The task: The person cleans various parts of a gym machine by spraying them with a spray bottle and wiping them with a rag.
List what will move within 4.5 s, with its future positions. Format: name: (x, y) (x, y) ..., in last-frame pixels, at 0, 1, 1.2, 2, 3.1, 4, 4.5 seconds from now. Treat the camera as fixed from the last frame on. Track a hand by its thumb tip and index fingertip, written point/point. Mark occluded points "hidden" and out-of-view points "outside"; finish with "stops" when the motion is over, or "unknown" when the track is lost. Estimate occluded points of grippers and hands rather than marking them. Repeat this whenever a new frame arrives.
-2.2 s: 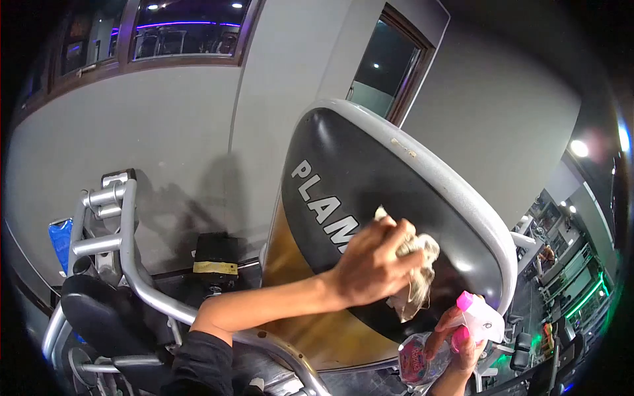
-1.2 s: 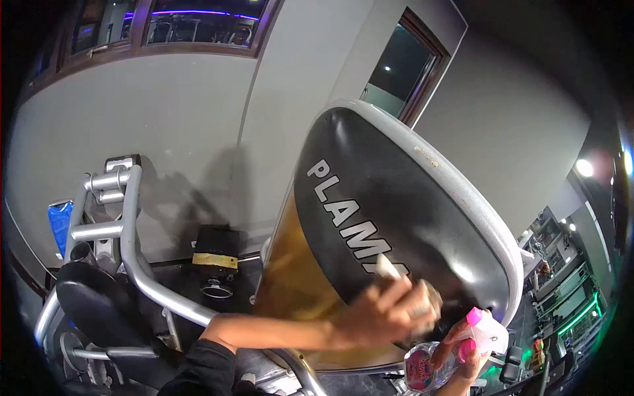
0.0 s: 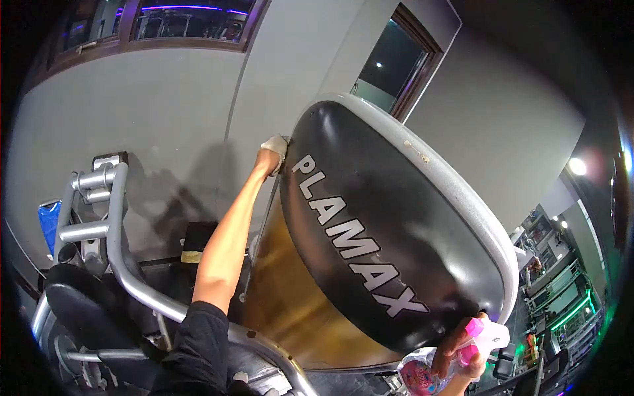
beige cleaning rag: (277, 150) (417, 326) (452, 332) (464, 257) (347, 306) (352, 309) (368, 310)
clear spray bottle with pink nozzle: (454, 356) (448, 392) outside outside outside (419, 384) (380, 377)
left hand: (289, 143)/(288, 148) (414, 345)/(423, 344) (450, 362)/(455, 356) (468, 246)/(469, 229) (347, 306)/(345, 302) (351, 303)/(342, 297) (369, 318)/(364, 304)
right hand: (472, 362)/(475, 315) (466, 394)/(466, 365) outside/(471, 377) outside/(470, 395) outside/(465, 375) (428, 383)/(427, 362) (373, 377)/(385, 354)

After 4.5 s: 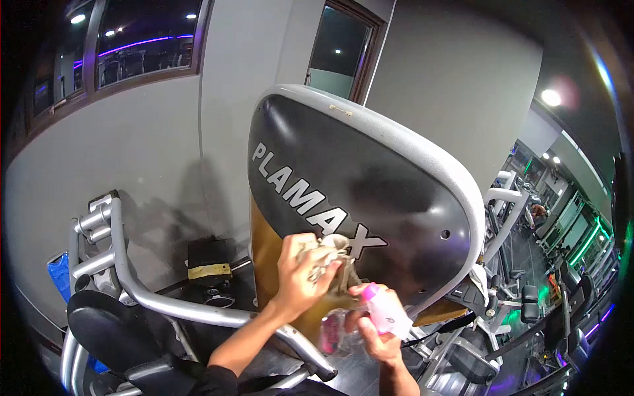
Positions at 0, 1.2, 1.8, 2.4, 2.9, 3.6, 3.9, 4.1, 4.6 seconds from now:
beige cleaning rag: (335, 257) (370, 169) (431, 171) (323, 104) (447, 150) (303, 79) (319, 86) (350, 92) (422, 124)
clear spray bottle with pink nozzle: (362, 321) (396, 317) (397, 318) (422, 328) (454, 310) (487, 287) (479, 296) (485, 291) (492, 284)
left hand: (339, 266)/(328, 252) (363, 142)/(357, 136) (436, 145)/(429, 129) (324, 81)/(312, 83) (456, 150)/(450, 142) (311, 87)/(310, 80) (328, 83)/(317, 81) (362, 94)/(346, 91) (437, 131)/(412, 122)
right hand: (353, 321)/(360, 297) (401, 315)/(406, 294) (400, 316)/(405, 297) (427, 328)/(431, 311) unknown

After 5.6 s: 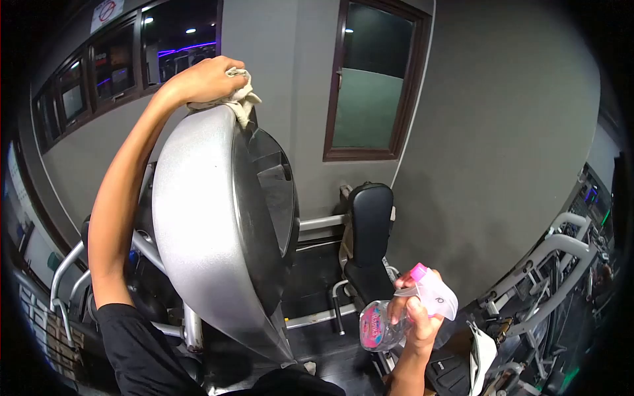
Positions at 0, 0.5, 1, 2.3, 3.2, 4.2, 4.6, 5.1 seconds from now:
beige cleaning rag: (238, 97) (197, 107) (186, 113) (174, 193) (198, 320) (265, 345) (251, 357) (265, 340)
clear spray bottle with pink nozzle: (406, 311) (381, 271) (380, 260) (365, 266) (308, 341) (312, 364) (290, 366) (329, 373)
left hand: (243, 78)/(236, 77) (209, 93)/(201, 98) (193, 102)/(185, 108) (172, 167)/(152, 153) (188, 299)/(181, 293) (273, 351)/(275, 348) (247, 355)/(238, 351) (275, 340)/(280, 343)
right hand: (411, 300)/(409, 279) (384, 256)/(379, 239) (379, 246)/(370, 230) (365, 255)/(354, 243) (295, 338)/(299, 321) (290, 359)/(296, 350) (272, 357)/(276, 351) (316, 365)/(319, 362)

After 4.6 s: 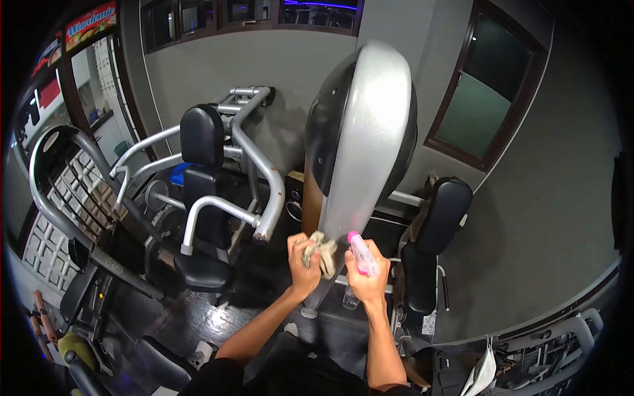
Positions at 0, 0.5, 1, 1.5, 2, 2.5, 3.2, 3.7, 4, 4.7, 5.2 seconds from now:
beige cleaning rag: (321, 253) (340, 245) (342, 201) (319, 279) (338, 296) (333, 308) (375, 231) (333, 253) (332, 254) (309, 204) (307, 257)
clear spray bottle with pink nozzle: (359, 267) (379, 298) (382, 309) (346, 307) (329, 317) (316, 323) (288, 331) (274, 335) (271, 335) (266, 328) (251, 327)
left hand: (319, 250)/(313, 243) (347, 250)/(353, 251) (344, 208)/(353, 200) (314, 273)/(316, 267) (346, 333)/(340, 302) (328, 337)/(320, 299) (298, 338)/(298, 309) (286, 343)/(288, 324) (280, 344)/(284, 328) (275, 334)/(273, 322) (260, 335)/(258, 321)
right hand: (348, 253)/(354, 249) (373, 284)/(376, 283) (378, 297)/(380, 297) (330, 310)/(344, 296) (315, 328)/(331, 303) (330, 314)/(329, 296) (371, 235)/(394, 217) (332, 268)/(322, 257) (339, 266)/(324, 258) (310, 218)/(312, 205) (310, 274)/(312, 267)

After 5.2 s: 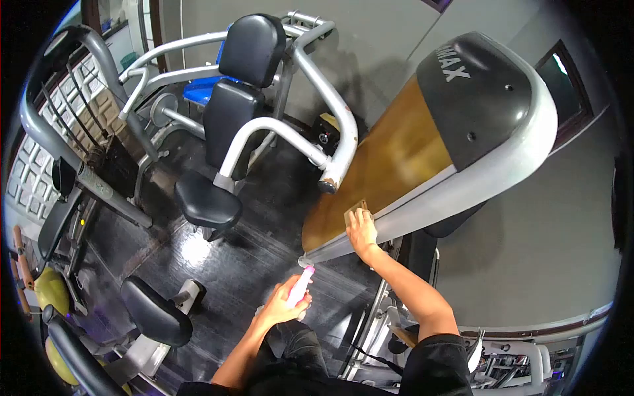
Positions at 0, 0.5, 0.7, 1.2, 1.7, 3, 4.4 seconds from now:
beige cleaning rag: (355, 213) (497, 112) (543, 95) (451, 205) (443, 214) (454, 210) (401, 231)
clear spray bottle with pink nozzle: (300, 289) (317, 299) (315, 298) (328, 293) (348, 295) (367, 288) (352, 294)
left hand: (310, 299)/(310, 283) (323, 306)/(329, 292) (321, 308)/(327, 293) (330, 300)/(339, 287) (352, 302)/(362, 288) (371, 294)/(377, 280) (357, 297)/(361, 283)
right hand: (355, 232)/(357, 225) (505, 131)/(502, 109) (545, 108)/(548, 88) (457, 210)/(461, 203) (436, 221)/(454, 212) (450, 214)/(456, 206) (396, 236)/(402, 227)

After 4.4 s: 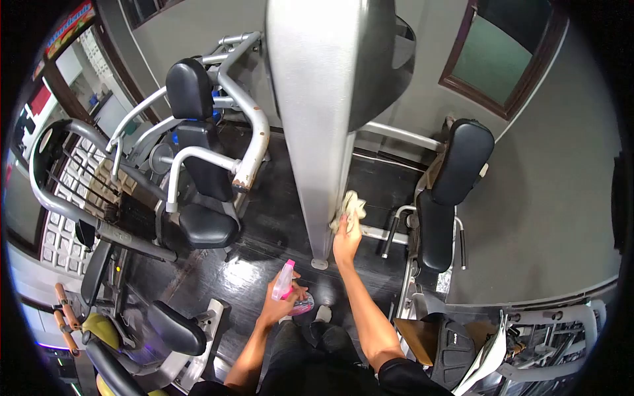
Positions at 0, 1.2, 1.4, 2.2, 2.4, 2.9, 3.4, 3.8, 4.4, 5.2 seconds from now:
beige cleaning rag: (349, 211) (334, 190) (310, 229) (345, 198) (340, 167) (338, 186) (315, 215) (315, 226) (306, 180) (303, 25)
clear spray bottle with pink nozzle: (290, 289) (261, 301) (265, 300) (275, 297) (273, 298) (258, 303) (244, 306) (253, 305) (244, 305) (264, 303)
left hand: (298, 292)/(298, 276) (268, 303)/(264, 290) (272, 303)/(268, 291) (283, 301)/(280, 289) (279, 302)/(278, 289) (264, 308)/(264, 297) (250, 311)/(251, 299) (259, 311)/(261, 300) (250, 312)/(253, 300) (272, 312)/(276, 296)
right hand: (342, 218)/(351, 206) (321, 218)/(309, 209) (308, 243)/(296, 232) (375, 167)/(385, 156) (368, 156)/(358, 137) (331, 189)/(325, 179) (322, 222)/(318, 217) (326, 223)/(318, 220) (328, 181)/(309, 170) (344, 3)/outside

